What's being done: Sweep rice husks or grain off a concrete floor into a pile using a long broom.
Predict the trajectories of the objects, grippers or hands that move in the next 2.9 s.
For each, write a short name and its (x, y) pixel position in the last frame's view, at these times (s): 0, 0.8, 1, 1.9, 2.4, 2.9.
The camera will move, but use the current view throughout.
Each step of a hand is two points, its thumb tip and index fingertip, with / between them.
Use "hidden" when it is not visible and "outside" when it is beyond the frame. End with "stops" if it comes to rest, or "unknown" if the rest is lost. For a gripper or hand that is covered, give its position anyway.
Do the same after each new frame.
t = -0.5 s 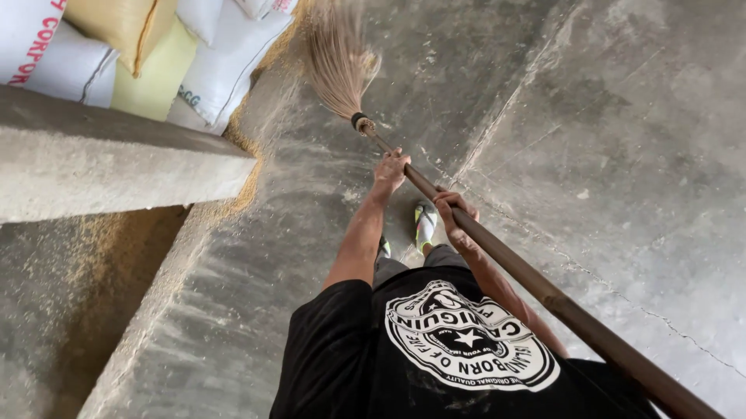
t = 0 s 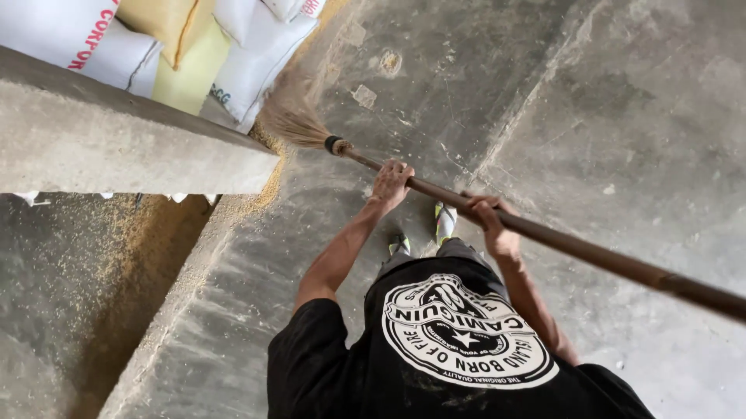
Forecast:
long wooden-handled broom: (431, 191) (510, 189) (541, 152) (498, 90) (448, 154) (412, 217)
left hand: (409, 184)/(409, 175) (531, 210)/(528, 205) (548, 152)/(543, 153) (483, 80)/(488, 74) (425, 147)/(424, 139) (395, 210)/(394, 204)
right hand: (482, 204)/(479, 211) (666, 319)/(643, 323) (650, 257)/(628, 245) (509, 73)/(504, 71) (477, 151)/(470, 147) (455, 222)/(448, 219)

